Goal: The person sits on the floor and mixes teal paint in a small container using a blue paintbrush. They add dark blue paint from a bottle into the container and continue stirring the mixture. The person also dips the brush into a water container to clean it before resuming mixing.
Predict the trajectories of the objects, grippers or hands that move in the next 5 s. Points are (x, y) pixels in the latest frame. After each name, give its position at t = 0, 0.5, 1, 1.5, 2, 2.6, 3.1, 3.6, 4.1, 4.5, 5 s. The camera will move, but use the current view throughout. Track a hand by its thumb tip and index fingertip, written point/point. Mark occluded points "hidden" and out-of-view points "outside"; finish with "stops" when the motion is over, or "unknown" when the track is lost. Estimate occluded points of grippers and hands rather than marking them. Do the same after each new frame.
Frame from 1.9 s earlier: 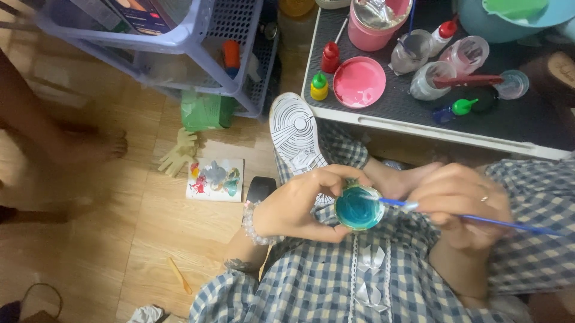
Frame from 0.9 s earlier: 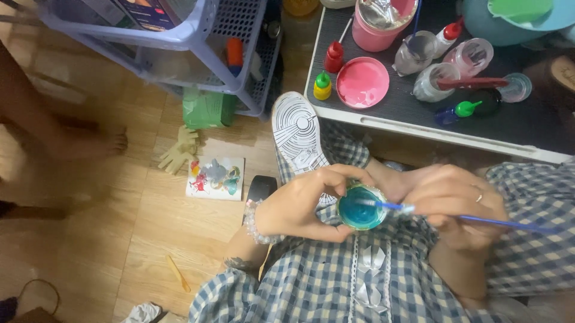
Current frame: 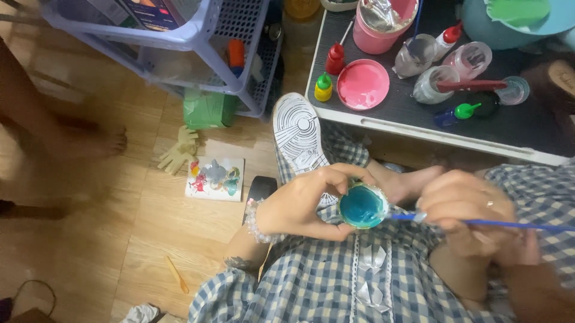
small cup of teal paint: (363, 206) (364, 206) (366, 208) (364, 211) (358, 201) (347, 198) (350, 195) (345, 192) (336, 185) (338, 192) (344, 194)
blue paintbrush: (476, 223) (477, 223) (465, 228) (469, 216) (471, 189) (443, 209) (433, 222) (430, 218) (430, 214) (428, 223) (440, 215)
left hand: (356, 227)/(342, 192) (358, 227)/(348, 192) (357, 227)/(348, 194) (355, 234)/(346, 195) (357, 229)/(362, 178) (344, 220)/(335, 182) (346, 216)/(329, 184) (342, 217)/(324, 182) (336, 205)/(328, 175) (337, 214)/(325, 182) (342, 214)/(323, 187)
right hand: (444, 224)/(425, 218) (450, 221)/(432, 212) (436, 233)/(417, 216) (446, 216)/(428, 211) (474, 197)/(451, 188) (434, 210)/(425, 200) (402, 225)/(393, 212) (401, 220)/(388, 209) (415, 217)/(403, 206) (407, 226)/(396, 215) (419, 213)/(410, 200)

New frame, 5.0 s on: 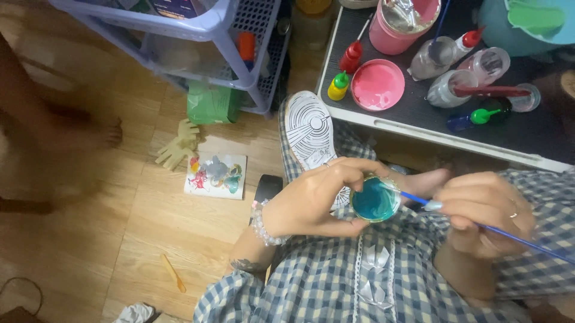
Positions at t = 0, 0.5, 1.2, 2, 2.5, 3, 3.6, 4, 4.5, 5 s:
small cup of teal paint: (376, 199) (377, 206) (377, 218) (377, 224) (379, 226) (379, 225) stops
blue paintbrush: (476, 223) (477, 228) (482, 236) (505, 242) (492, 250) (493, 236) (480, 252) (471, 253) (489, 254) (493, 242)
left hand: (372, 219)/(355, 192) (372, 228)/(359, 196) (370, 240)/(357, 204) (369, 248)/(351, 213) (370, 250)/(351, 214) (372, 250)/(353, 213) (371, 250)/(353, 215) (372, 249)/(358, 212) (371, 246)/(354, 213) (371, 243)/(354, 211)
right hand: (456, 221)/(440, 207) (451, 227)/(429, 213) (456, 239)/(434, 224) (467, 231)/(450, 228) (462, 252)/(436, 239) (463, 229)/(444, 221) (450, 256)/(427, 240) (439, 257)/(418, 241) (460, 257)/(435, 242) (463, 241)/(439, 226)

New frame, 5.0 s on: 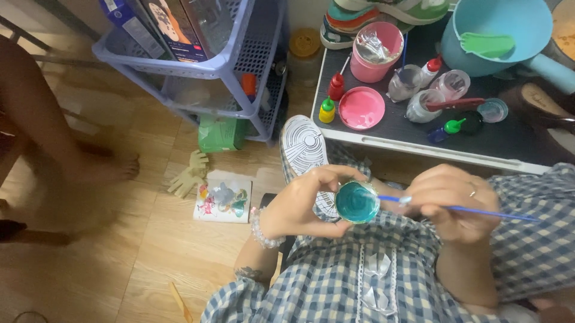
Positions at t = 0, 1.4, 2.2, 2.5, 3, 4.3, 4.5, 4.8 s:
small cup of teal paint: (357, 202) (396, 129) stops
blue paintbrush: (450, 208) (431, 138) (431, 142) stops
clear jar of grayish-white liquid: (424, 105) (424, 105) (429, 108) (428, 109) (423, 109) (368, 107) stops
dark red stirring stick: (456, 103) (456, 103) (461, 89) (456, 87) (445, 78) (426, 95) stops
left hand: (353, 222)/(335, 192) (390, 142)/(391, 121) (422, 117)/(454, 100) (414, 118)/(453, 96) (411, 114)/(438, 92) (396, 109)/(397, 106) (397, 109)/(396, 106) (400, 111)/(393, 113)
right hand: (424, 207)/(409, 203) (419, 133)/(417, 131) (420, 140)/(421, 142) (417, 140)/(415, 134) stops

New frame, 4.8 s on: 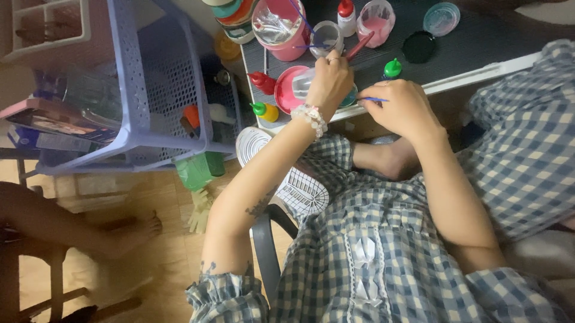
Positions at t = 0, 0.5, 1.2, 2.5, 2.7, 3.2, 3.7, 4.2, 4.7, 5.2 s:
small cup of teal paint: (349, 96) (349, 96) (349, 96) (345, 87) (350, 86) (349, 91) (308, 144) (310, 165) (309, 177) (311, 178)
blue paintbrush: (376, 100) (377, 99) (380, 93) (380, 92) (378, 92) (377, 88) (354, 131) (364, 155) (358, 174) (363, 184)
clear jar of grayish-white liquid: (309, 84) (306, 86) (352, 50) (349, 55) stops
dark red stirring stick: (358, 47) (356, 41) (344, 12) (353, 27) stops
left hand: (344, 71)/(339, 76) (340, 70)/(340, 67) (355, 70)/(354, 32) (348, 91)/(339, 71) (353, 109)/(338, 75) (352, 109)/(331, 79) (310, 162)/(279, 134) (305, 189)/(278, 157) (302, 200)/(276, 167) (304, 202)/(278, 170)
right hand: (366, 102)/(360, 98) (365, 102)/(361, 98) (366, 92)/(357, 92) (365, 92)/(359, 90) (367, 96)/(360, 92) (366, 91)/(358, 88) (331, 135)/(326, 138) (340, 156)/(339, 161) (330, 175)/(328, 177) (335, 186)/(333, 187)

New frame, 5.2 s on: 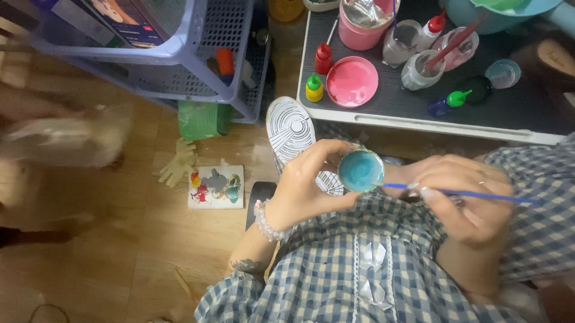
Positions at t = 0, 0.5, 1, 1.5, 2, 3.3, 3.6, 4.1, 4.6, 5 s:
blue paintbrush: (456, 193) (456, 184) (437, 191) (463, 183) (445, 175) (448, 193) (439, 195) (445, 179) (453, 199) (444, 200)
right hand: (422, 185)/(413, 186) (427, 169)/(425, 175) (405, 185)/(397, 186) (426, 179)/(414, 184) (428, 171)/(414, 163) (421, 176)/(416, 182) (416, 180)/(410, 187) (421, 166)/(414, 173) (426, 188)/(419, 192) (416, 193)/(408, 193)

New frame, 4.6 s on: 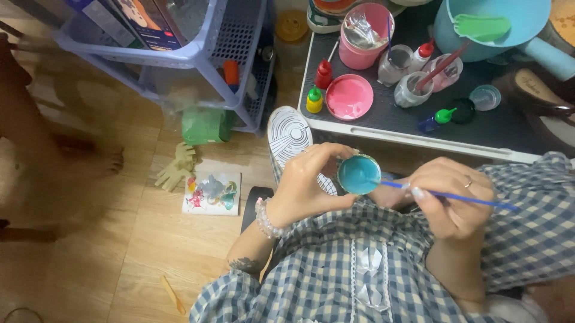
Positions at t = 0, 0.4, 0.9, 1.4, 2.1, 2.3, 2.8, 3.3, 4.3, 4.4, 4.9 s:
small cup of teal paint: (359, 175) (355, 170) (353, 166) (350, 162) (351, 166) (351, 167) (349, 165) (347, 164) (350, 166) (353, 164) (351, 160)
blue paintbrush: (442, 194) (434, 196) (421, 189) (423, 191) (429, 177) (437, 184) (421, 177) (422, 181) (426, 180) (425, 174) (432, 138)
left hand: (355, 194)/(351, 156) (353, 189)/(345, 155) (353, 184)/(344, 148) (348, 180)/(340, 148) (349, 182)/(343, 147) (351, 185)/(342, 149) (349, 184)/(340, 145) (346, 182)/(339, 145) (347, 185)/(343, 146) (351, 186)/(346, 145) (351, 180)/(345, 142)
right hand: (419, 184)/(412, 189) (409, 189)/(402, 190) (398, 179)/(388, 183) (406, 181)/(398, 184) (405, 165)/(400, 167) (417, 175)/(409, 181) (400, 166)/(390, 170) (399, 176)/(388, 180) (408, 165)/(403, 167) (418, 166)/(412, 169) (442, 151)/(432, 144)

